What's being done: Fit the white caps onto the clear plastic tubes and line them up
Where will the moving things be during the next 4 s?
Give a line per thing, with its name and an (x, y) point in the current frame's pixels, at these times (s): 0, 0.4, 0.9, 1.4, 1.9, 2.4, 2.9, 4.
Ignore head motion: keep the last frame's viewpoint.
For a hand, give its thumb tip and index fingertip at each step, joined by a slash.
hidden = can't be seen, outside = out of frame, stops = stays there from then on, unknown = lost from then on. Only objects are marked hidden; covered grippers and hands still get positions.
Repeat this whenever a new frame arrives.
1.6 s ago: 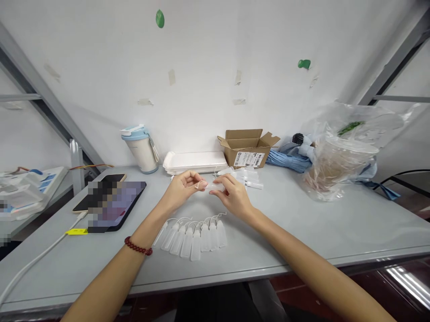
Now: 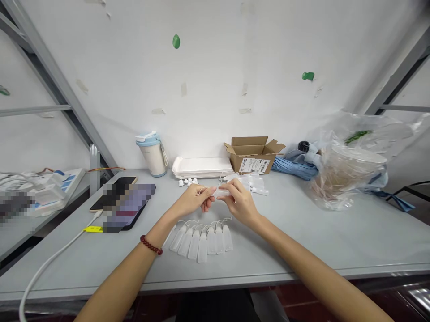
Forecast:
clear plastic tube with string: (222, 193) (224, 193) (223, 191) (222, 191) (239, 184) (239, 184) (245, 193) (245, 193)
small white cap: (214, 192) (218, 193) (218, 192) (218, 192) (233, 184) (233, 185) (233, 189) (233, 189)
clear plastic tube with string: (228, 238) (228, 238) (228, 238) (228, 238) (228, 238) (228, 238) (228, 238) (232, 226)
small white cap: (185, 182) (185, 182) (185, 182) (185, 182) (185, 182) (185, 184) (183, 190) (197, 191)
left hand: (218, 188)/(212, 204) (218, 191)/(209, 201) (218, 191)/(212, 202) (216, 188)/(212, 201) (179, 183)/(182, 182) (183, 187)/(186, 186) (178, 194)/(185, 194) (203, 192)/(200, 191)
right hand: (220, 195)/(218, 190) (222, 193)/(221, 189) (222, 192)/(217, 192) (225, 185)/(227, 196) (236, 180)/(232, 173) (236, 182)/(233, 179) (240, 178)/(239, 181) (230, 223)/(243, 228)

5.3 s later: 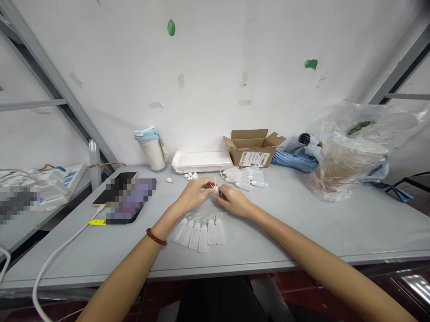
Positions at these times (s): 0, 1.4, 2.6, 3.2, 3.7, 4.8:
clear plastic tube with string: (220, 192) (221, 186) (224, 183) (223, 184) (223, 181) (234, 171)
small white cap: (214, 188) (213, 186) (217, 186) (216, 185) (216, 184) (226, 172)
left hand: (215, 188)/(217, 187) (217, 183)/(214, 192) (219, 181)/(216, 196) (220, 184)/(215, 192) (218, 181)/(216, 195) (175, 178)/(177, 176)
right hand: (215, 197)/(220, 199) (222, 179)/(224, 183) (228, 176)/(229, 186) (225, 177)/(228, 186) (226, 177)/(224, 180) (237, 169)/(238, 168)

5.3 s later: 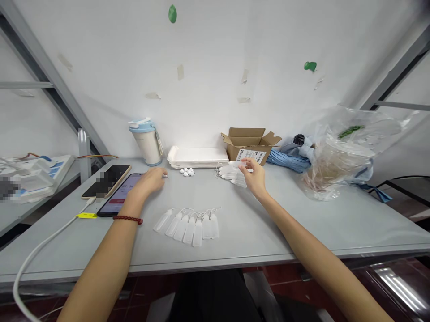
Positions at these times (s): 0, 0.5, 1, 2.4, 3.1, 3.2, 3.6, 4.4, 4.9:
clear plastic tube with string: (237, 165) (237, 165) (233, 163) (228, 161) stops
clear plastic tube with string: (214, 226) (214, 226) (214, 226) (214, 226) (223, 222) (220, 210) (216, 190) stops
small white cap: (165, 176) (166, 175) (169, 177) (191, 173) (200, 181) (203, 182) (206, 182) (209, 185) (209, 185)
left hand: (162, 180)/(167, 175) (161, 178)/(170, 171) (164, 180)/(172, 177) (193, 176)/(191, 176) (204, 183)/(201, 185) (207, 182)/(204, 185) (209, 180)/(207, 183) (214, 185)/(208, 189) (213, 186)/(208, 190)
right hand: (241, 166)/(241, 162) (241, 167)/(238, 163) (238, 169)/(234, 158) (229, 199)/(231, 201) (217, 218)/(229, 220) (215, 205)/(226, 211) (211, 191)/(214, 190) (209, 195)/(214, 191) (210, 196)/(215, 195)

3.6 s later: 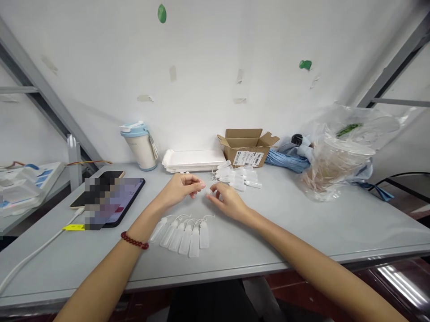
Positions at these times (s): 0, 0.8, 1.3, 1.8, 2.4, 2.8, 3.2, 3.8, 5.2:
left hand: (205, 183)/(203, 187) (210, 188)/(205, 193) (210, 190)/(205, 194) (210, 188)/(206, 190) (207, 182)/(205, 191) (207, 181)/(203, 194) (210, 186)/(206, 193) (210, 184)/(202, 196) (212, 186)/(204, 198)
right hand: (208, 195)/(211, 194) (206, 199)/(211, 195) (207, 200)/(212, 198) (212, 186)/(213, 193) (214, 180)/(216, 190) (214, 179)/(215, 189) (213, 181)/(214, 188) (212, 181)/(214, 187) (214, 180)/(217, 187)

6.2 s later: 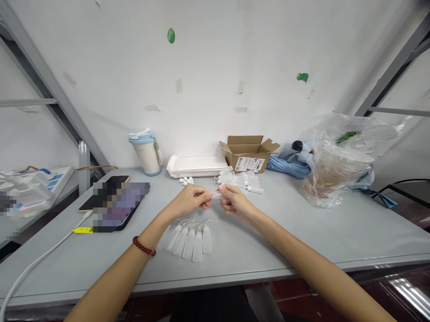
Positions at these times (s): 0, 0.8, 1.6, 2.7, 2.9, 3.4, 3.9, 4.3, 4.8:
clear plastic tube with string: (218, 194) (228, 182) (228, 191) (226, 194) (226, 194) hidden hidden hidden hidden
small white cap: (212, 195) (220, 182) (220, 189) (218, 191) (218, 191) hidden hidden hidden hidden
clear plastic tube with string: (207, 240) (207, 240) (207, 240) (207, 242) (212, 238) (213, 200) (213, 203) (211, 200) (212, 198)
small white cap: hidden (184, 181) (184, 187) (203, 195) stops
left hand: (215, 193)/(210, 205) (181, 184)/(186, 181) (182, 190)/(188, 188) (206, 200)/(207, 196) (206, 200)/(207, 195) (206, 194)/(206, 190) (208, 194)/(208, 192) (209, 195)/(207, 196) (209, 194)/(206, 192)
right hand: (218, 185)/(223, 193) (227, 186)/(225, 182) (225, 190)/(224, 190) (207, 236)/(222, 237) (207, 231)/(221, 235) (211, 200)/(216, 204) (210, 205)/(213, 203) (210, 204)/(214, 202) (212, 201)/(212, 198)

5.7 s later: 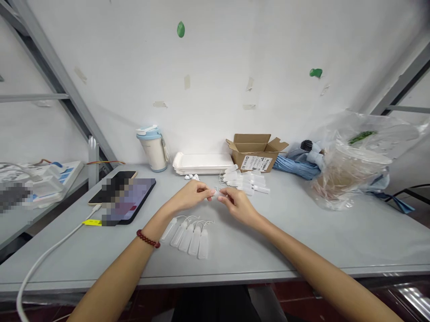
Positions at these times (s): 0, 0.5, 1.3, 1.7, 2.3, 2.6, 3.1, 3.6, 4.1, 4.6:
right hand: (220, 196)/(220, 200) (220, 195)/(218, 197) (220, 194)/(218, 195) (222, 191)/(219, 196) (221, 191)/(218, 197) (218, 195)/(216, 192) stops

